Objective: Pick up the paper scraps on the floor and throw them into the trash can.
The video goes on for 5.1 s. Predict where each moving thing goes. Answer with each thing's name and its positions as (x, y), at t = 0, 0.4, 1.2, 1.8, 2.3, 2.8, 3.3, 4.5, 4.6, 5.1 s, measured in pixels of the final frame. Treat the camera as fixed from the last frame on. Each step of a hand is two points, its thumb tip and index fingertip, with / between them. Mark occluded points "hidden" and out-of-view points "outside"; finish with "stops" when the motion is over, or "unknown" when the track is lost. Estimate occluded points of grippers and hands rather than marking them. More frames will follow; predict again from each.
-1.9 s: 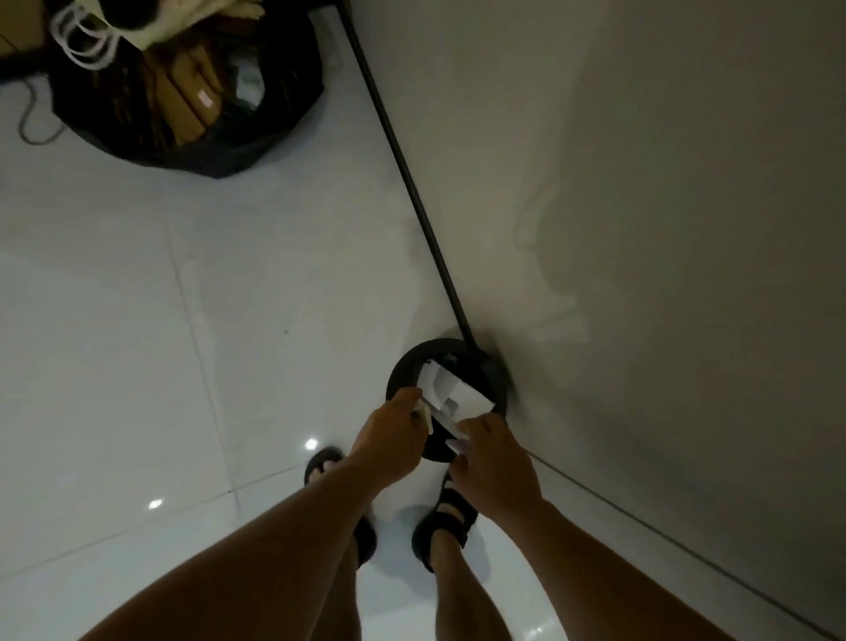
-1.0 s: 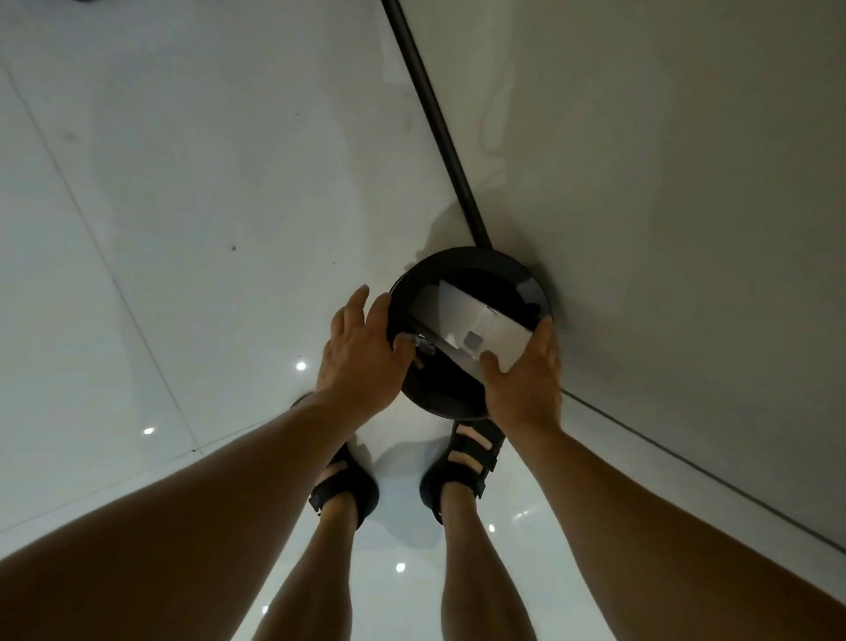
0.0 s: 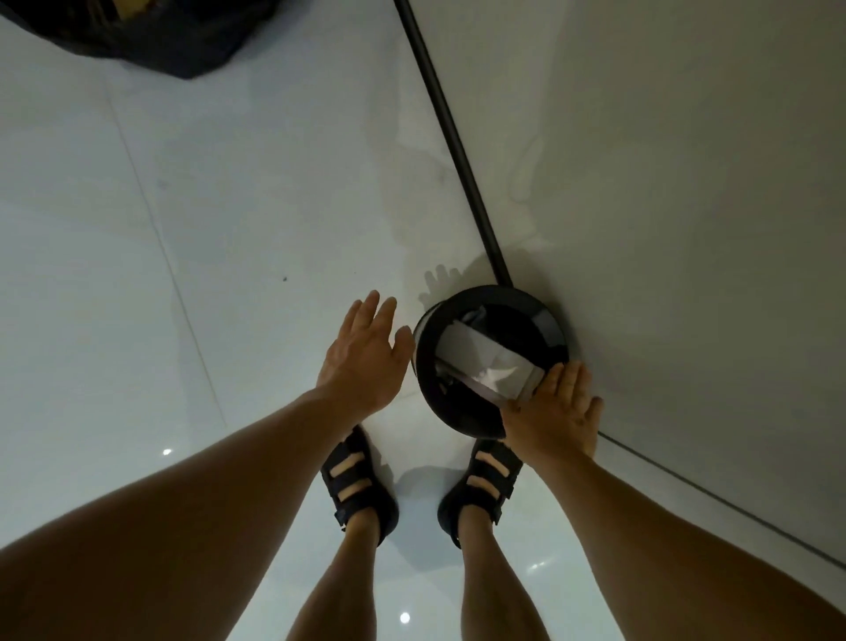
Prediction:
left hand: (406, 325)/(387, 292) (308, 332)/(283, 273) unknown
right hand: (511, 391)/(567, 358) (481, 387)/(556, 311) unknown

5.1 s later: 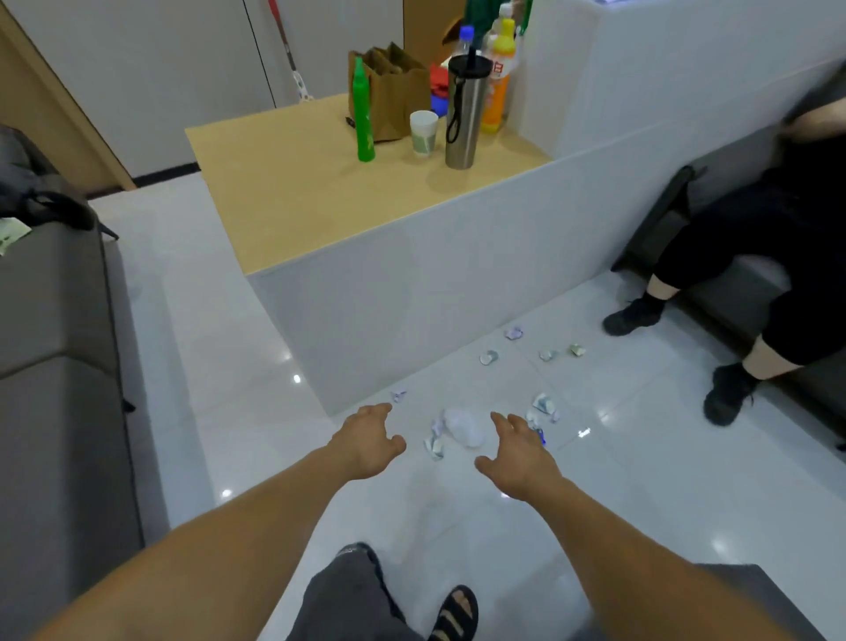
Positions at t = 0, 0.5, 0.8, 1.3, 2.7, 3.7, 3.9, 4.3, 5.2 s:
large crumpled white tissue: (463, 426) (463, 426) (463, 426) (456, 427) (435, 405) (544, 422) (603, 567) outside hidden
crushed white and blue paper cup: (434, 445) (434, 445) (434, 445) (434, 445) (478, 432) (568, 491) outside outside hidden
left hand: (401, 435)/(385, 401) (435, 384)/(427, 370) (443, 412)/(435, 400) (446, 437)/(437, 418) (438, 406)/(435, 398) (535, 424)/(549, 416) (586, 568)/(609, 563) outside unknown
right hand: (477, 456)/(495, 410) (473, 412)/(489, 386) (469, 429)/(480, 404) (468, 440)/(465, 423) (476, 435)/(472, 422) (554, 493)/(586, 470) outside unknown

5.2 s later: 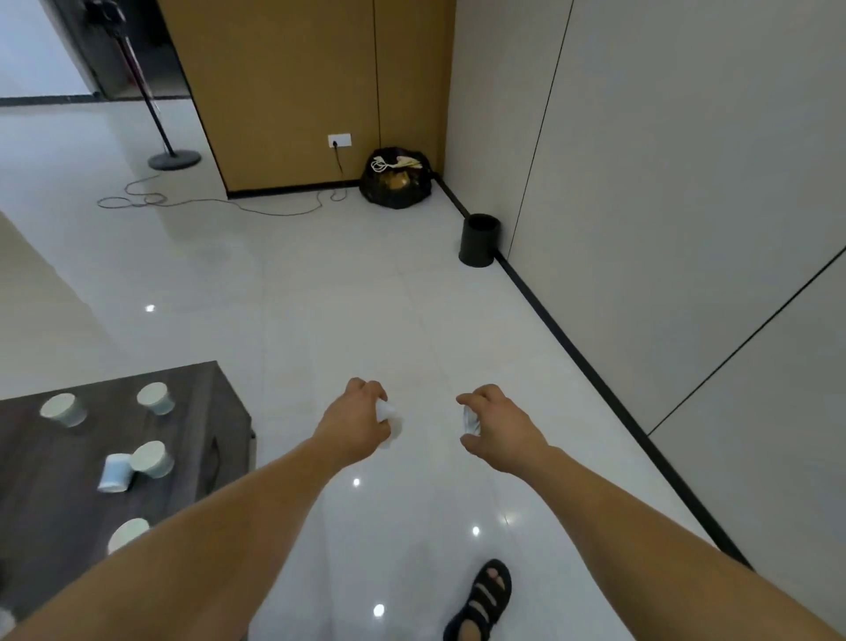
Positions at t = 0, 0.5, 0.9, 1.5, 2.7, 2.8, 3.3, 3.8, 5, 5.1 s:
large crumpled white tissue: (387, 419) (440, 291) (461, 221) (479, 167) (481, 155) (481, 165) (478, 210) (478, 210) hidden hidden
crushed white and blue paper cup: (471, 420) (509, 282) (507, 220) (513, 172) (496, 157) (494, 168) hidden hidden hidden hidden
left hand: (383, 420)/(382, 396) (440, 290)/(437, 277) (461, 218)/(459, 212) (483, 161)/(477, 150) (483, 151)/(479, 152) (484, 161)/(480, 161) (482, 227)/(479, 222) (482, 221)/(473, 218) (444, 171)/(426, 175) (450, 180)/(433, 187)
right hand: (465, 434)/(460, 395) (506, 289)/(500, 268) (504, 223)/(503, 210) (510, 171)/(509, 163) (494, 158)/(491, 154) (492, 168)/(489, 164) (482, 227)/(480, 222) (482, 221)/(479, 214) (439, 161)/(423, 155) (439, 168)/(421, 161)

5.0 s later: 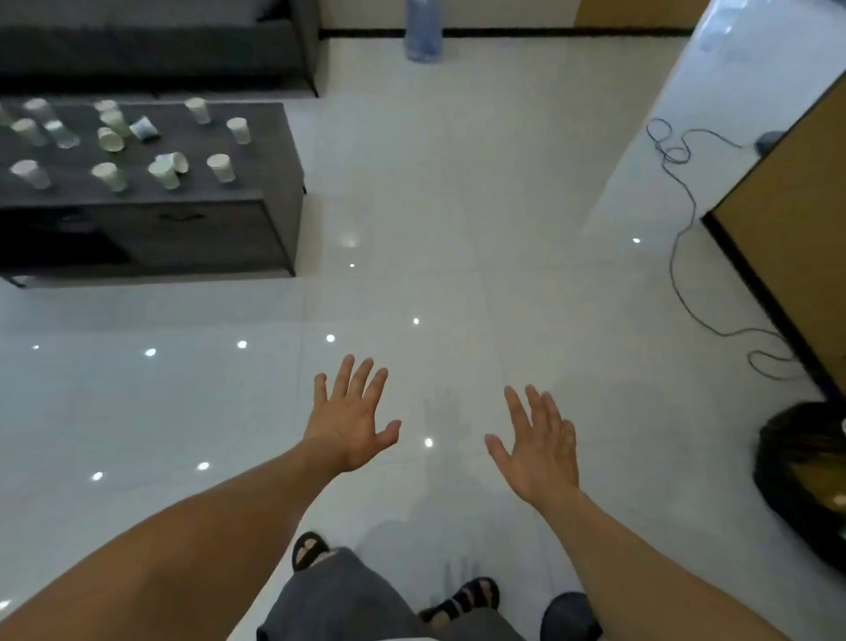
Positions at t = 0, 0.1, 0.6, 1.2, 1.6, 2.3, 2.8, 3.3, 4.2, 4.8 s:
left hand: (397, 417)/(380, 365) (319, 408)/(297, 359) outside outside outside outside outside outside outside outside
right hand: (491, 429)/(515, 385) (418, 408)/(438, 360) (24, 354)/(32, 302) outside outside outside outside outside outside outside

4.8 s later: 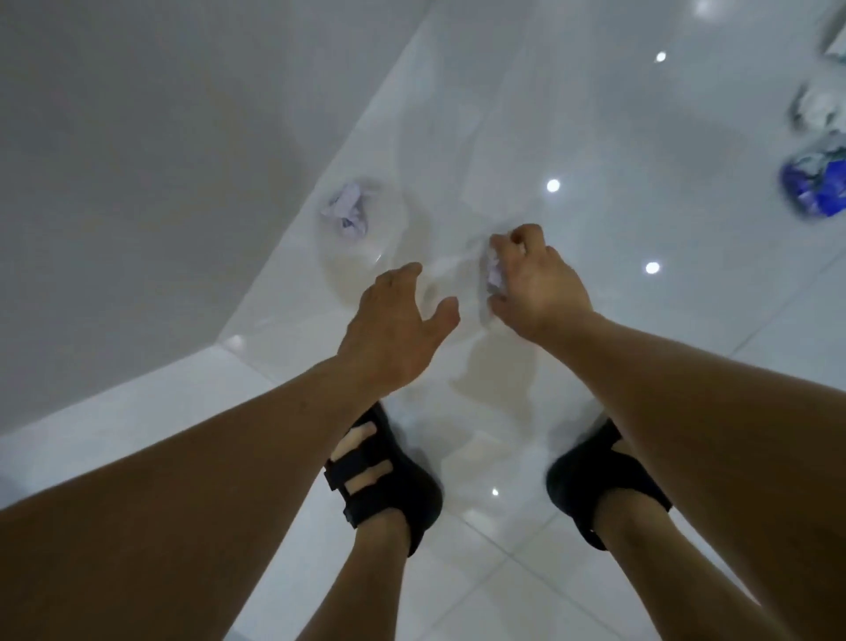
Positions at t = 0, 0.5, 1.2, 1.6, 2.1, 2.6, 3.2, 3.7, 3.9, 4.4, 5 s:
small crumpled lilac paper scrap: (496, 270) (396, 283) (348, 287) hidden hidden hidden hidden hidden hidden hidden hidden
small twisted lilac paper scrap: (346, 209) (346, 209) (614, 173) outside hidden hidden hidden hidden hidden hidden hidden
left hand: (454, 296)/(415, 260) (409, 271)/(394, 260) (354, 289)/(360, 281) unknown
right hand: (496, 291)/(499, 243) (399, 326)/(405, 214) (469, 264)/(444, 231) unknown

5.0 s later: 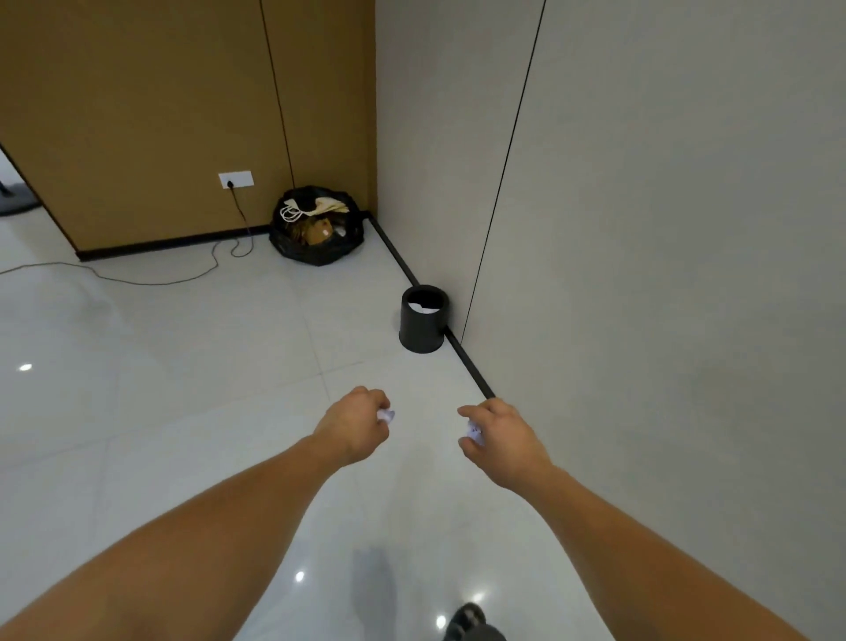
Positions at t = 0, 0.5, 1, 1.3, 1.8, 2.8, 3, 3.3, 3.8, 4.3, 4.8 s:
small crumpled lilac paper scrap: (385, 415) (416, 274) (417, 236) (418, 238) (423, 283) hidden hidden hidden hidden hidden hidden
small twisted lilac paper scrap: (475, 431) (471, 285) (447, 245) (438, 243) (426, 286) hidden hidden hidden hidden hidden hidden
left hand: (386, 409)/(385, 406) (416, 271)/(415, 268) (418, 233)/(416, 229) (416, 235)/(416, 236) (422, 283)/(423, 281) (392, 244)/(382, 237) (367, 228)/(352, 222) (333, 225)/(309, 223) (299, 311)/(267, 328) (312, 560)/outside outside
right hand: (467, 432)/(460, 405) (465, 283)/(459, 271) (441, 244)/(439, 238) (433, 241)/(433, 239) (423, 287)/(423, 284) (400, 244)/(399, 237) (387, 232)/(381, 225) (367, 220)/(352, 213) (295, 279)/(259, 276) (286, 487)/(222, 527) outside

